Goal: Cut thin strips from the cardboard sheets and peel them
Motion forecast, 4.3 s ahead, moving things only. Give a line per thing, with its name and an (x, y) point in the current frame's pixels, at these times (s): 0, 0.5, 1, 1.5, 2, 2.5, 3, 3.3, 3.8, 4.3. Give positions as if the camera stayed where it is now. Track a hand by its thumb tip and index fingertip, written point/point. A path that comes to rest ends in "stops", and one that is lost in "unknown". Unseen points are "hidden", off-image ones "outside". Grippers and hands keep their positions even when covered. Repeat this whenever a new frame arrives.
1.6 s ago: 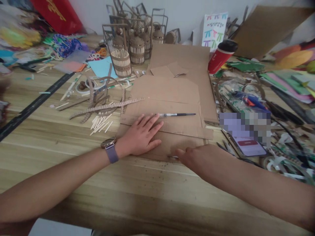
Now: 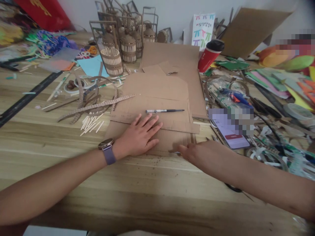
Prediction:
yellow and black utility knife: (178, 153) (186, 155) (194, 155) (204, 157) (224, 153) (180, 153) (181, 153) (197, 155) (206, 157) (215, 158)
right hand: (192, 152)/(181, 152) (202, 153)/(186, 151) (211, 154)/(194, 151) (221, 154)/(209, 157) (226, 155)/(227, 157) (184, 153)/(180, 151) (189, 152)/(183, 151) (209, 154)/(198, 153) (212, 156)/(212, 158) (220, 158)/(219, 158)

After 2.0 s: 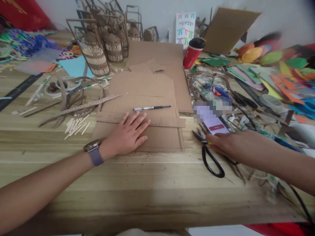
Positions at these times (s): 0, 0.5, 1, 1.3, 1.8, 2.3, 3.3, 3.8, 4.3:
yellow and black utility knife: (208, 143) (168, 147) (169, 147) (184, 148) (192, 148) (200, 149) (137, 143) (136, 144) (132, 145)
right hand: (209, 145)/(210, 146) (171, 146)/(168, 145) (176, 145)/(171, 145) (194, 145)/(185, 145) (197, 147)/(198, 149) (205, 148)/(204, 148) (140, 145)/(141, 144) (143, 145)/(141, 145) (139, 145)/(136, 148)

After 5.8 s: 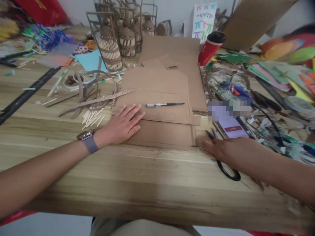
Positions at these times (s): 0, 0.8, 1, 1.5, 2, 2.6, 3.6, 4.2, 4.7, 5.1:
yellow and black utility knife: (203, 148) (212, 150) (221, 147) (196, 150) (149, 144) (147, 146) (145, 146) (158, 146) (181, 139) (154, 145)
rectangular brown cardboard sheet: (152, 133) (152, 133) (152, 133) (166, 135) (156, 128) stops
left hand: (139, 126)/(144, 114) (137, 125)/(140, 111) (118, 126)/(114, 120) (126, 132)/(127, 133) (145, 130)/(149, 118) stops
right hand: (219, 147)/(210, 151) (212, 149)/(216, 152) (220, 148)/(223, 150) (193, 151)/(200, 154) (155, 144)/(153, 144) (154, 144)/(152, 145) (158, 142)/(153, 147) (175, 142)/(165, 145) (178, 139)/(172, 142) (156, 146)/(158, 146)

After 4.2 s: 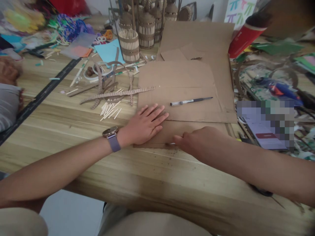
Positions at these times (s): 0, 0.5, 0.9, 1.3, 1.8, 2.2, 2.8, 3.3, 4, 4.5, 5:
yellow and black utility knife: (174, 144) (201, 140) (170, 143) (165, 142) (175, 143) (220, 135) (155, 142) (149, 142) (148, 142) (171, 140) (196, 137)
right hand: (194, 143)/(182, 144) (198, 141)/(189, 142) (173, 145)/(174, 145) (169, 141)/(167, 142) (186, 140)/(180, 143) (210, 138)/(204, 139) (159, 139)/(157, 135) (160, 140)/(155, 137) (161, 140)/(156, 140) unknown

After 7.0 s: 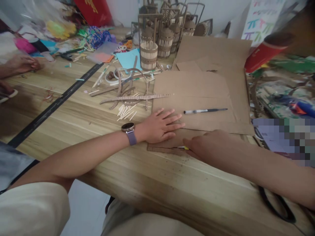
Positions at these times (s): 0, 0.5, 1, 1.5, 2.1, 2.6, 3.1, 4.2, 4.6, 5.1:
yellow and black utility knife: (187, 148) (156, 146) (154, 147) (174, 149) (157, 147) (154, 147) (174, 150) (216, 130) (248, 135) (248, 135)
right hand: (193, 147)/(189, 150) (168, 145)/(165, 141) (169, 148)/(165, 147) (188, 146)/(183, 150) (168, 145)/(164, 139) (169, 148)/(164, 146) (185, 148)/(177, 152) (200, 141)/(198, 125) (211, 155)/(197, 148) (207, 162)/(202, 163)

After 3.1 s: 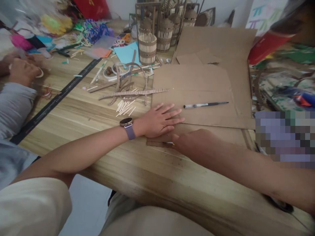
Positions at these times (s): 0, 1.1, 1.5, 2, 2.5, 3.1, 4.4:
yellow and black utility knife: (173, 144) (216, 122) (249, 126) (249, 126) (249, 126) (249, 126) (217, 135)
rectangular brown cardboard sheet: (196, 128) (196, 128) (196, 128) (199, 131) (198, 128) (193, 128) (175, 138)
left hand: (173, 129)/(183, 120) (174, 130)/(182, 118) (182, 154)/(183, 136) (181, 136)/(189, 125) (187, 146)/(188, 123) (179, 133)/(188, 123) (131, 143)/(145, 136)
right hand: (185, 143)/(177, 147) (200, 136)/(199, 120) (211, 149)/(197, 142) (207, 156)/(202, 157) (206, 145)/(204, 144) (216, 136)/(205, 144) (214, 138)/(208, 128)

